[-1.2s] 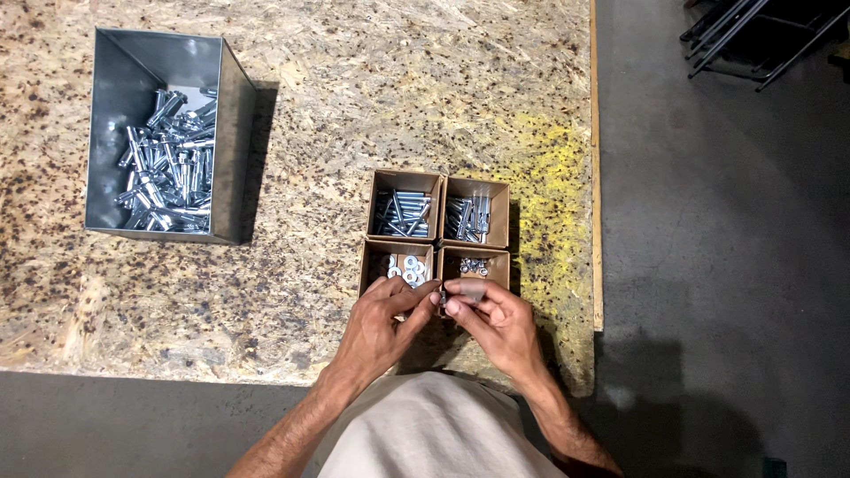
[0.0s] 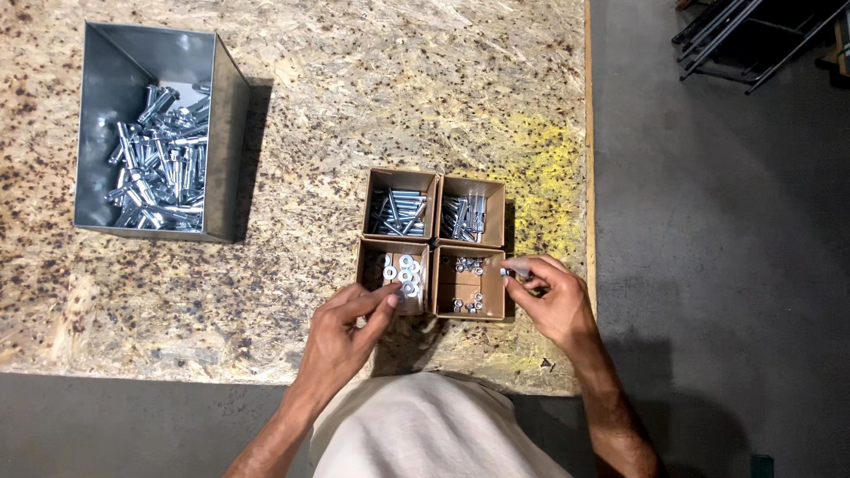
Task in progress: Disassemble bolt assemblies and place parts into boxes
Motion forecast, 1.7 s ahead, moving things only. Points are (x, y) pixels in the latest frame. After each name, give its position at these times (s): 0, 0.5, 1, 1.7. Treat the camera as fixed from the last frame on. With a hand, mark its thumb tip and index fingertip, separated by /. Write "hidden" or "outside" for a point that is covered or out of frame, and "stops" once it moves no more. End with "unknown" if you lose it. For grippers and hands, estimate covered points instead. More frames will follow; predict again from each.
silver bolt: (394, 297) (385, 297) (431, 315) (381, 349)
small hex nut: (505, 272) (531, 271) hidden hidden
flat metal washer: (400, 296) (389, 295) (439, 315) (429, 276)
left hand: (389, 307)/(395, 292) (374, 310)/(377, 287) (427, 315)/(437, 305) (359, 355)/(398, 331)
right hand: (505, 285)/(505, 264) (515, 287)/(506, 266) (431, 328)/(429, 302) (432, 297)/(431, 252)

